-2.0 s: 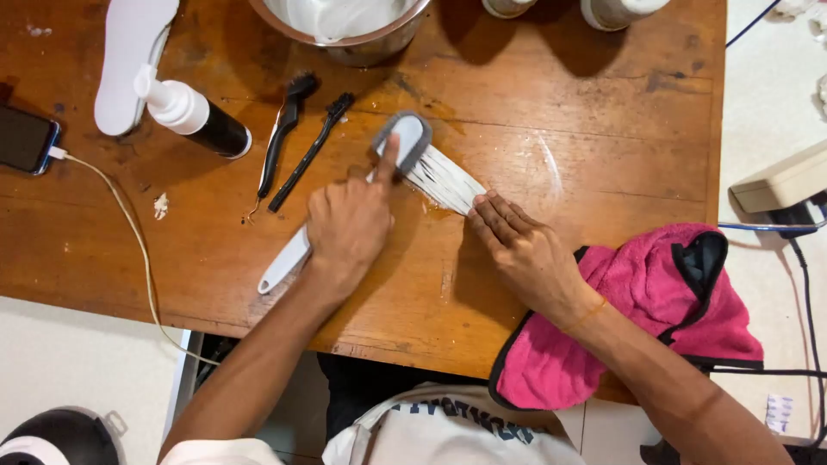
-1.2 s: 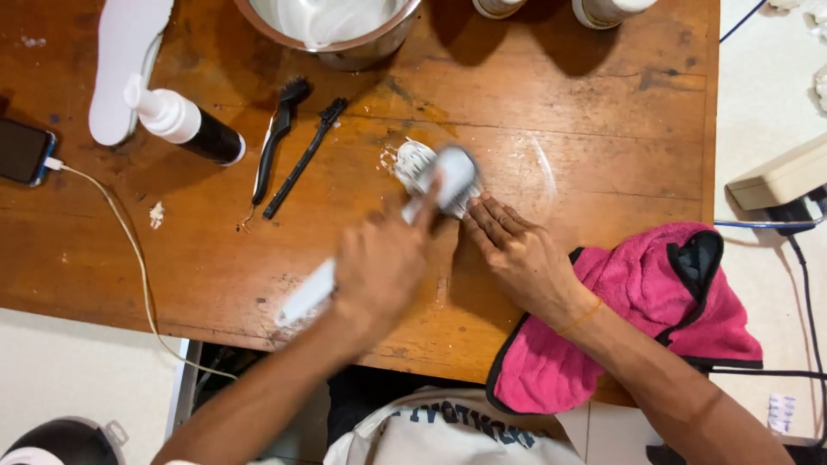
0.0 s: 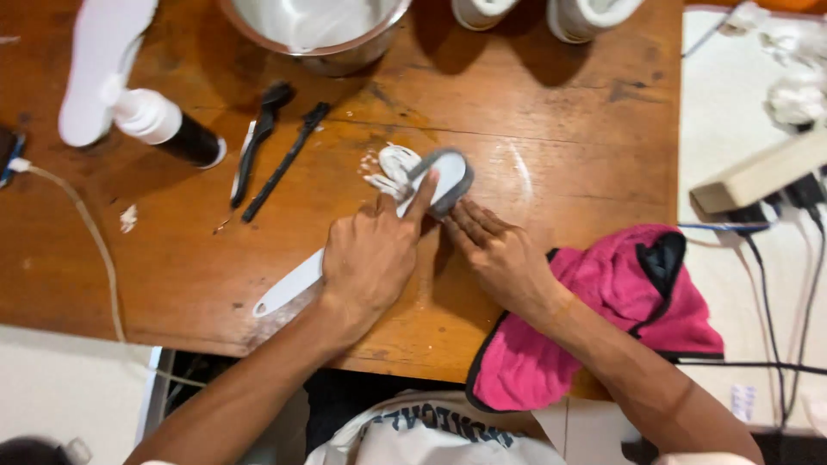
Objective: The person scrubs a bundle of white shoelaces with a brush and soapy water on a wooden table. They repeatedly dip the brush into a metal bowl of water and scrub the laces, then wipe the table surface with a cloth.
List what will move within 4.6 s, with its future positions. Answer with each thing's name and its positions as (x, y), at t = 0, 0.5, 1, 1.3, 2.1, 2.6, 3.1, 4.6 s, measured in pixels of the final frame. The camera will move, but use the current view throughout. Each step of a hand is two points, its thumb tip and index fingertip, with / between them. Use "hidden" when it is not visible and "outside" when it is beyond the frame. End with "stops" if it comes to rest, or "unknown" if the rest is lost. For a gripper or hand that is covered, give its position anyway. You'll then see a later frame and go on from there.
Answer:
white scrub brush with grey bristles: (367, 232) (366, 231) (350, 231) (306, 212) (378, 239) (360, 207) (333, 191) (358, 231)
bundle of white shoelaces: (411, 180) (411, 174) (428, 191) (423, 183) (415, 177) (429, 190) (424, 188) (421, 183)
left hand: (399, 227)/(433, 178) (394, 230)/(429, 179) (380, 233)/(408, 186) (336, 203)/(355, 146) (407, 244)/(443, 194) (388, 216)/(420, 177) (364, 189)/(387, 133) (379, 233)/(416, 185)
right hand: (466, 237)/(445, 222) (467, 236)/(446, 219) (475, 246)/(448, 219) (479, 249)/(450, 219) (468, 241)/(448, 229) (471, 261)/(446, 222) (475, 269)/(448, 224) (469, 260)/(447, 225)

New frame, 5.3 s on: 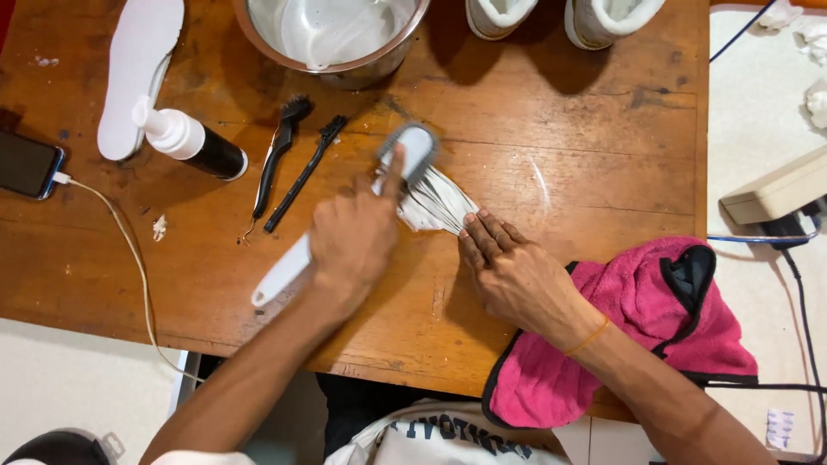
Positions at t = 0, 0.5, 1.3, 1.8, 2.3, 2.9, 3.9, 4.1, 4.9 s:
white scrub brush with grey bristles: (349, 214) (357, 210) (386, 247) (381, 254) (372, 259) (372, 230) (388, 232) (389, 237) (394, 230)
bundle of white shoelaces: (442, 200) (445, 201) (434, 184) (433, 185) (430, 185) (449, 204) (431, 184) stops
left hand: (374, 204)/(400, 149) (385, 204)/(409, 147) (418, 251)/(450, 204) (409, 258)/(442, 212) (399, 262)/(430, 211) (397, 231)/(428, 185) (410, 239)/(445, 186) (417, 244)/(451, 193) (422, 232)/(454, 186)

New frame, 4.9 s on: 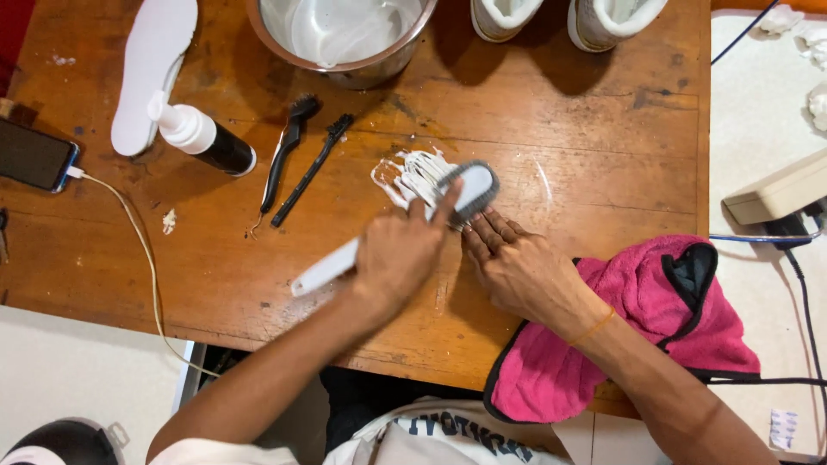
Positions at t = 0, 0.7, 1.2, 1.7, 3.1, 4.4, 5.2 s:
white scrub brush with grey bristles: (397, 227) (393, 236) (373, 235) (362, 224) (377, 220) (362, 219) (342, 216)
bundle of white shoelaces: (435, 181) (435, 183) (453, 203) (449, 199) (452, 200) (447, 199) (442, 192)
left hand: (424, 230)/(456, 185) (423, 243)/(454, 191) (397, 236)/(426, 184) (383, 225)/(411, 172) (402, 226)/(430, 179) (384, 216)/(407, 165) (367, 213)/(387, 158)
right hand: (476, 262)/(463, 226) (481, 263)/(466, 229) (482, 264)/(467, 231) (485, 261)/(467, 230) (492, 250)/(467, 230) stops

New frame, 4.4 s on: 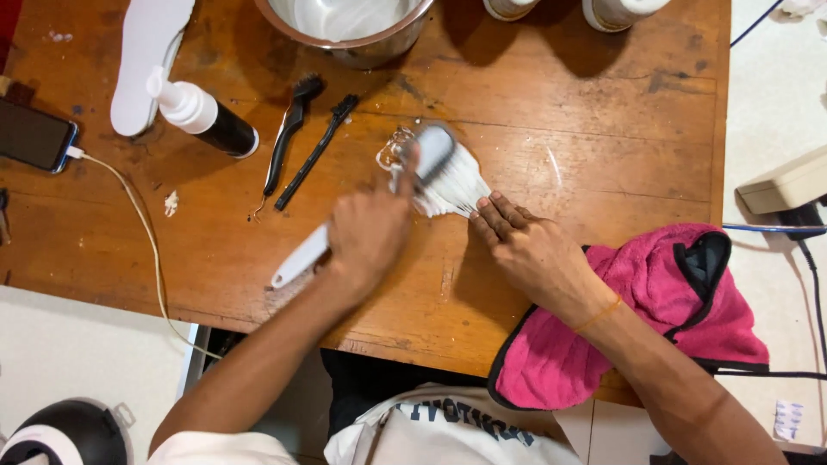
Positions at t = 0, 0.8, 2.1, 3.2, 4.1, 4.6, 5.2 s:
white scrub brush with grey bristles: (367, 204) (347, 200) (387, 196) (361, 198) (390, 236) (384, 203) (396, 219)
bundle of white shoelaces: (454, 185) (449, 177) (458, 182) (452, 179) (440, 167) (457, 183) (437, 162)
left hand: (389, 201)/(414, 149) (372, 198)/(393, 141) (403, 203)/(438, 149) (385, 198)/(404, 139) (412, 238)/(445, 183) (409, 208)/(440, 150) (418, 226)/(449, 172)

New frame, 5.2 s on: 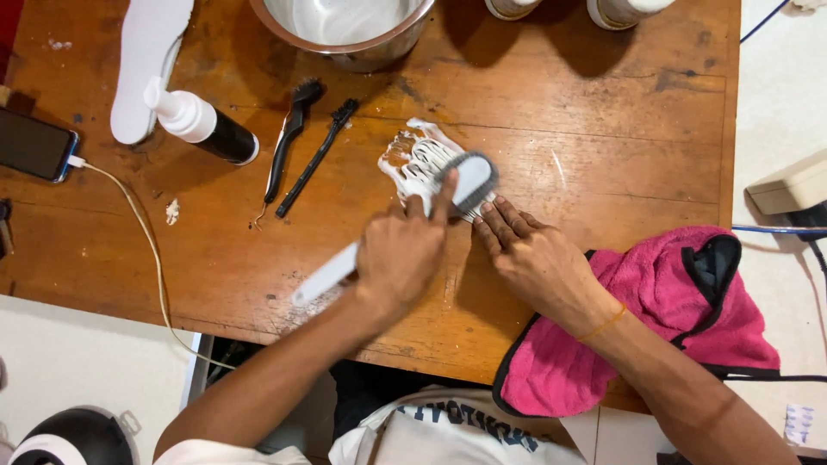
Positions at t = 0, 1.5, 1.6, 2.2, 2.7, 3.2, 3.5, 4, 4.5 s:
white scrub brush with grey bristles: (397, 226) (361, 199) (401, 239) (362, 206) (394, 215) (406, 236) (353, 200) (356, 196) (335, 177)
bundle of white shoelaces: (438, 167) (455, 184) (444, 167) (454, 184) (458, 189) (446, 165) (453, 179) (455, 184) (452, 174)
left hand: (420, 233)/(450, 178) (385, 196)/(410, 136) (426, 244)/(455, 190) (388, 204)/(408, 150) (415, 220)/(444, 167) (432, 241)/(462, 184) (382, 197)/(393, 132) (379, 194)/(403, 135) (364, 164)/(365, 111)

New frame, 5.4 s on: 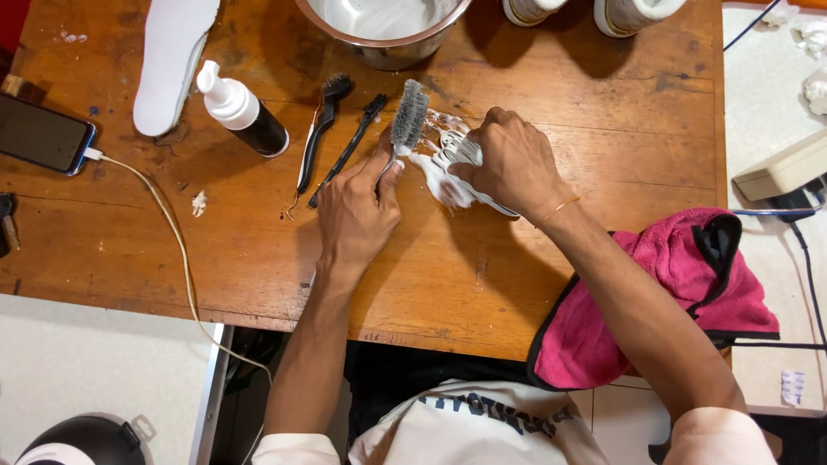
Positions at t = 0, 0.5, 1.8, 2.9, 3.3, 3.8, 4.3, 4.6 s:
white scrub brush with grey bristles: (377, 174) (378, 175) (359, 172) (353, 172) (361, 175) (368, 178) (367, 177) (372, 181)
bundle of white shoelaces: (473, 171) (478, 178) (440, 117) (443, 108) (461, 150) (477, 161) (477, 158) (483, 161)
left hand: (393, 168)/(391, 183) (395, 168)/(393, 175) (375, 162)/(369, 173) (371, 160)/(369, 162) (381, 161)/(378, 160) (384, 165)/(384, 166) (387, 163)/(384, 160) (389, 165)/(386, 134)
right hand: (461, 173)/(475, 147) (456, 177)/(468, 144) (447, 114)/(429, 96) (450, 123)/(435, 120) (492, 195)/(487, 199) (491, 175)/(513, 140) (483, 203)/(506, 142) (504, 197)/(505, 143)

